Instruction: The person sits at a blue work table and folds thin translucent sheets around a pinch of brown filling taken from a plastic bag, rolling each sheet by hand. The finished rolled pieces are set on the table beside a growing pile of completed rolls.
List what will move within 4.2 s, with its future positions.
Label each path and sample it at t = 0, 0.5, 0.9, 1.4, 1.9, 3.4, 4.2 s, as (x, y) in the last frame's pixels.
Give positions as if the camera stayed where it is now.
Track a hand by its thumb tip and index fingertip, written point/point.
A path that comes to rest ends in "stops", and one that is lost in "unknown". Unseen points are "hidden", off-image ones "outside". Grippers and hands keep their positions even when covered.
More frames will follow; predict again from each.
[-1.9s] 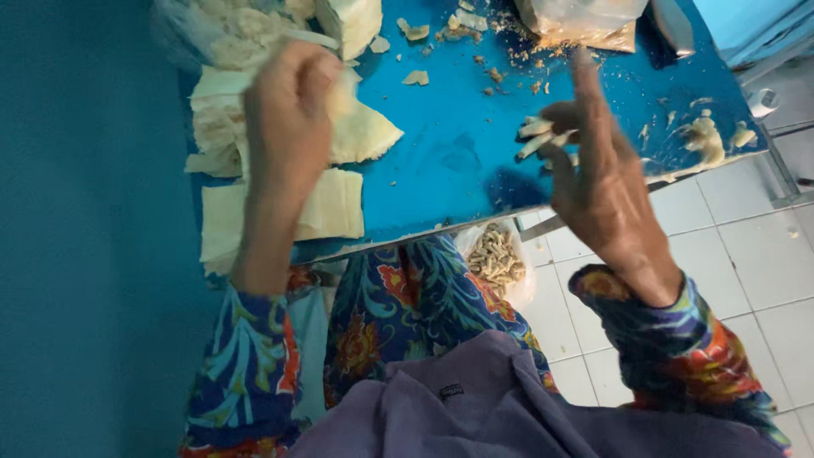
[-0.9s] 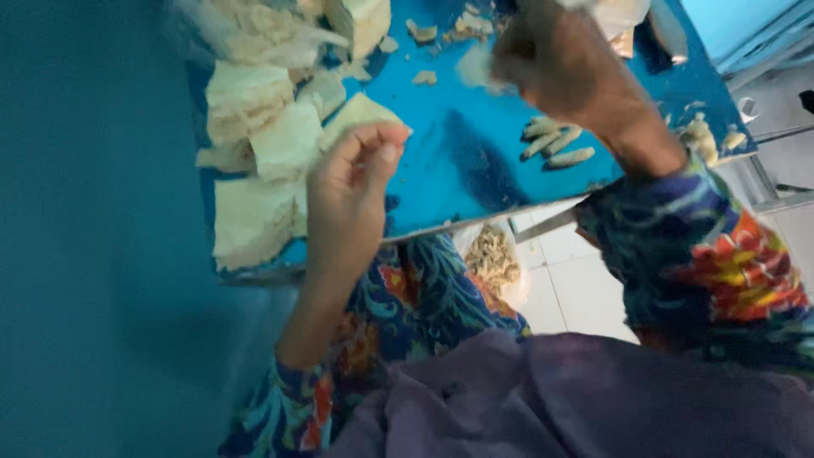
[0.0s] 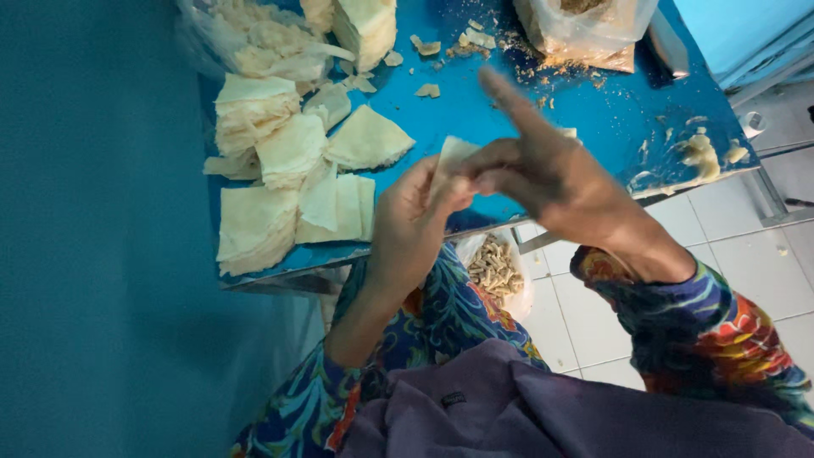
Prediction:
thin translucent wrapper sheet: (454, 163) (470, 200) (477, 209) (474, 219) (480, 216) (479, 174) (475, 201)
left hand: (452, 179)/(460, 163) (446, 209)/(439, 179) (453, 243)/(460, 222) (456, 248)/(465, 226) (459, 242)/(466, 229) (466, 187)/(458, 186) (465, 182)/(455, 172)
right hand: (490, 177)/(505, 60) (514, 192)/(518, 103) (556, 207)/(499, 176) (509, 236)/(474, 187) (530, 212)/(482, 173) (490, 154)/(502, 74) (479, 178)/(482, 98)

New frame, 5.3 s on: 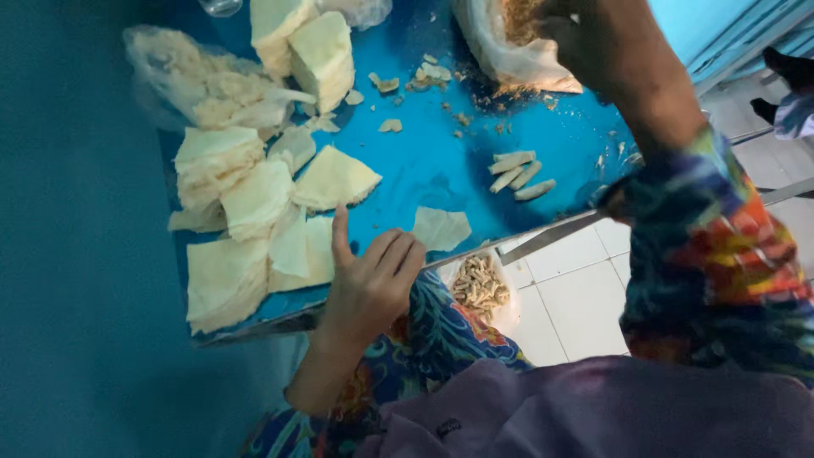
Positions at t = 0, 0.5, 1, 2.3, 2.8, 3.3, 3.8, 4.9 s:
left hand: (412, 251)/(415, 246) (414, 261)/(420, 248) (413, 260)/(415, 257) (417, 258)/(420, 249) (422, 268)/(437, 241) (430, 265)/(435, 243) (421, 246)/(426, 238) (421, 236)/(422, 225)

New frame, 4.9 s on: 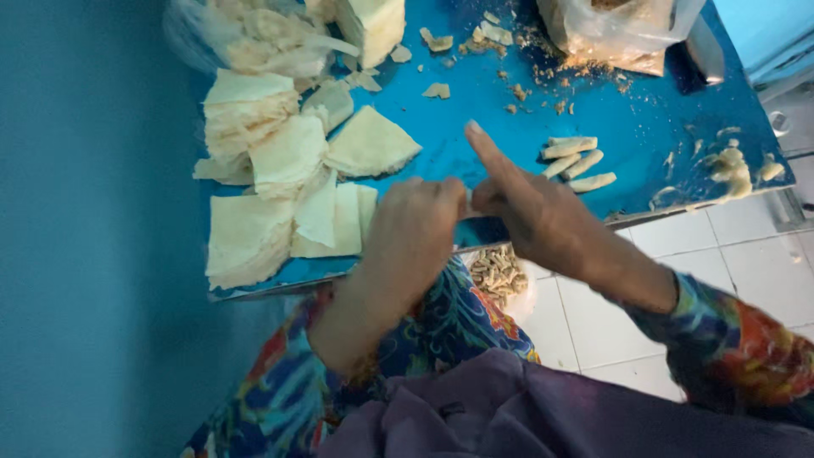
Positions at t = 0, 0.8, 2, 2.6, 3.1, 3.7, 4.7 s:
thin translucent wrapper sheet: (468, 205) hidden (575, 157) stops
thin translucent wrapper sheet: hidden hidden hidden (368, 124) (446, 153) (442, 181) (514, 133)
left hand: (454, 215)/(457, 204) (462, 238)/(453, 192) (348, 177)/(349, 157) (381, 180)/(377, 150) (430, 160)/(426, 154) (443, 187)/(438, 187) (349, 144)/(325, 104)
right hand: (492, 215)/(479, 128) (494, 240)/(462, 182) (381, 139)/(361, 46) (395, 112)/(397, 42) (470, 140)/(490, 72) (464, 182)/(493, 108) (532, 167)/(546, 89)

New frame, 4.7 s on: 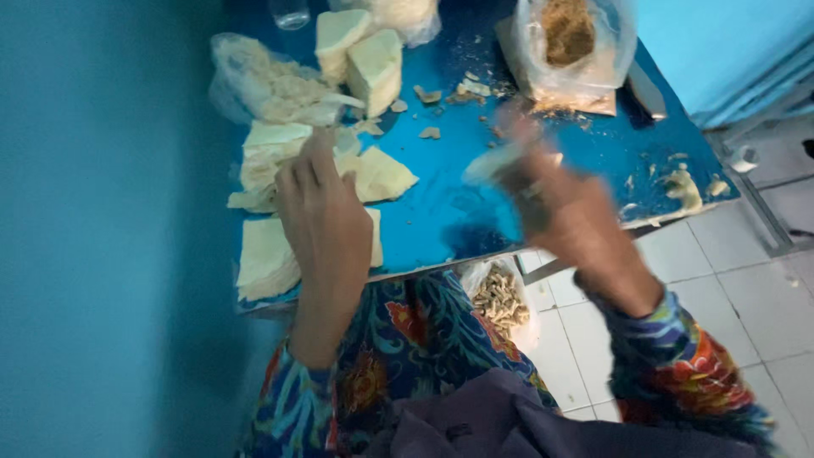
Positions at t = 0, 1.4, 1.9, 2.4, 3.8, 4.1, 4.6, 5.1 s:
thin translucent wrapper sheet: (493, 164) (464, 236) (465, 234) (464, 239) (462, 234) stops
thin translucent wrapper sheet: (346, 159) (354, 176) stops
left hand: (359, 179)/(339, 147) (444, 269)/(450, 253) (444, 272)/(451, 252) (445, 269)/(450, 251) (439, 258)/(424, 247) (437, 252)/(427, 249) (442, 251)/(430, 251) (434, 274)/(449, 242)
right hand: (512, 193)/(515, 129) (514, 240)/(467, 221) (504, 228)/(457, 205) (498, 231)/(456, 216) (559, 37)/outside (480, 216)/(477, 173) (498, 239)/(491, 183) (506, 241)/(482, 176)

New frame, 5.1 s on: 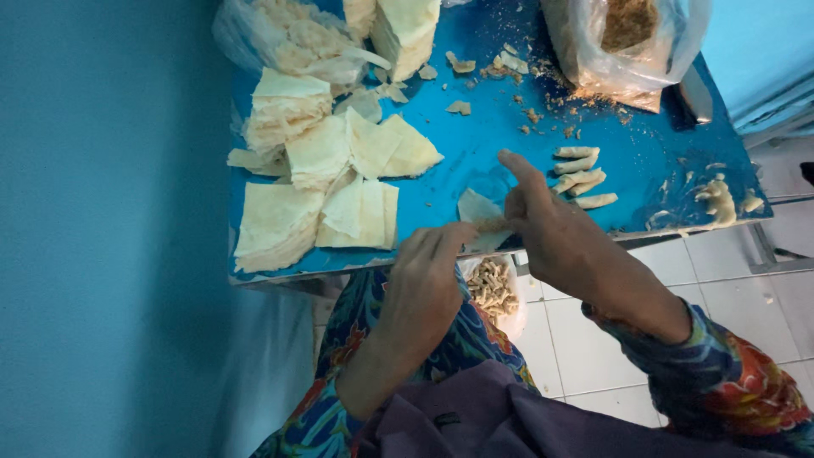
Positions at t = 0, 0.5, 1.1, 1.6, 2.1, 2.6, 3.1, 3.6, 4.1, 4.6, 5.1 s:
thin translucent wrapper sheet: (483, 220) (477, 217) (469, 209) (474, 220) (472, 202) (474, 213) (466, 205) (588, 188) (587, 182) stops
thin translucent wrapper sheet: (371, 142) (371, 142) (371, 142) (371, 142) (371, 142) (371, 142) (358, 125) (355, 120) (404, 150) (465, 187) (519, 206)
left hand: (445, 261)/(467, 229) (466, 256)/(473, 239) (461, 240)/(467, 216) (464, 218)/(462, 222) (464, 219)/(457, 218) (462, 246)/(457, 217) (381, 172)/(373, 156) (363, 150)/(358, 158) (365, 152)/(364, 148) (439, 165)/(442, 166) (467, 206)/(480, 186)
right hand: (524, 233)/(509, 162) (508, 245)/(491, 178) (493, 234)/(460, 150) (483, 220)/(471, 125) (487, 224)/(481, 154) (513, 248)/(487, 199) (471, 215)/(481, 153) (596, 216)/(632, 156) (575, 207)/(624, 136) (492, 188)/(516, 113) (520, 214)/(565, 137)

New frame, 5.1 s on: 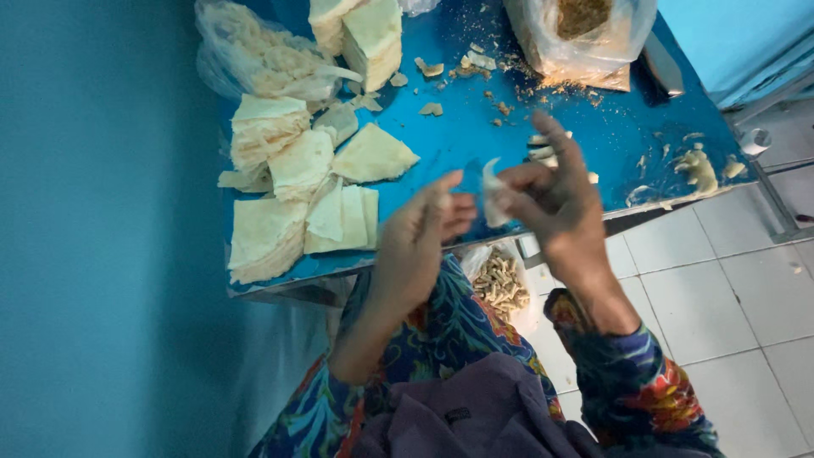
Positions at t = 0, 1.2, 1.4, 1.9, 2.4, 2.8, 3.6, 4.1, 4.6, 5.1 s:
thin translucent wrapper sheet: (493, 195) (451, 210) (456, 208) (460, 219) (494, 199) (449, 200) (464, 211) (465, 211) (469, 203) (468, 205)
pale cream wrapper sheet: hidden hidden hidden hidden (441, 216) (314, 135) (311, 144) stops
left hand: (448, 201)/(459, 181) (450, 225)/(436, 194) (466, 237)/(437, 194) (455, 228)/(435, 200) (423, 203)/(428, 194) (371, 184)/(366, 144) (447, 255)/(449, 229) (444, 251)/(451, 227) (468, 250)/(464, 214) (434, 238)/(446, 214)
right hand: (499, 203)/(534, 124) (478, 236)/(500, 164) (484, 222)/(514, 146) (485, 214)/(511, 146) (500, 191)/(513, 140) (475, 195)/(482, 131) (730, 207)/(690, 191) (497, 208)/(454, 188) (535, 219)/(497, 202) (558, 0)/outside

